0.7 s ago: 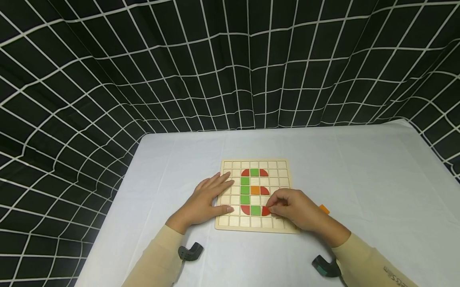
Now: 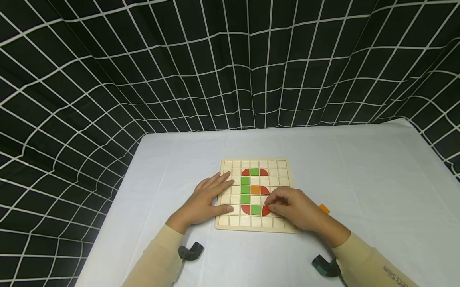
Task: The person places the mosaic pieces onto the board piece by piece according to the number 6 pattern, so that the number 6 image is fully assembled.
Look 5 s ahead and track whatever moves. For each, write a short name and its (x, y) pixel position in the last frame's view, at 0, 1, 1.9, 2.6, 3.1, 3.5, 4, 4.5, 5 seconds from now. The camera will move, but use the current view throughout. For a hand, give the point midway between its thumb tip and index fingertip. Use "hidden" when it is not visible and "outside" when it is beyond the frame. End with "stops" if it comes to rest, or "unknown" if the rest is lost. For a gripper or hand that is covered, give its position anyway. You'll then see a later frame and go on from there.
right hand: (273, 207) (269, 213) (273, 200) (280, 194) (292, 186) (304, 181) (319, 182) (324, 190) (326, 192)

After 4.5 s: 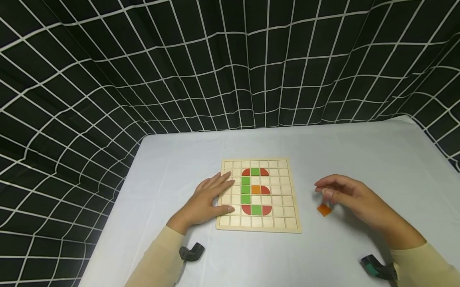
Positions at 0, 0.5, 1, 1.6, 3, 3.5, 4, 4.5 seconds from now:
orange square mosaic piece: (324, 210) (324, 210) (324, 210) (323, 208) (321, 207) (320, 201) stops
right hand: (325, 189) (327, 191) (328, 198) (330, 204) (326, 207) (327, 202) (330, 197) (329, 196)

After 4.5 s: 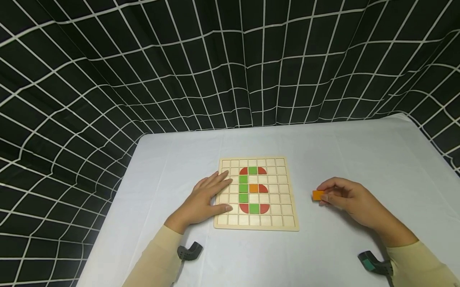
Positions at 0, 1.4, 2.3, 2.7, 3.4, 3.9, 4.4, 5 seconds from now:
orange square mosaic piece: (318, 195) (308, 197) (299, 199) (292, 199) (281, 191) (274, 191) (266, 192) (264, 195)
right hand: (326, 194) (314, 196) (308, 197) (302, 196) (289, 189) (283, 189) (274, 191) (272, 193)

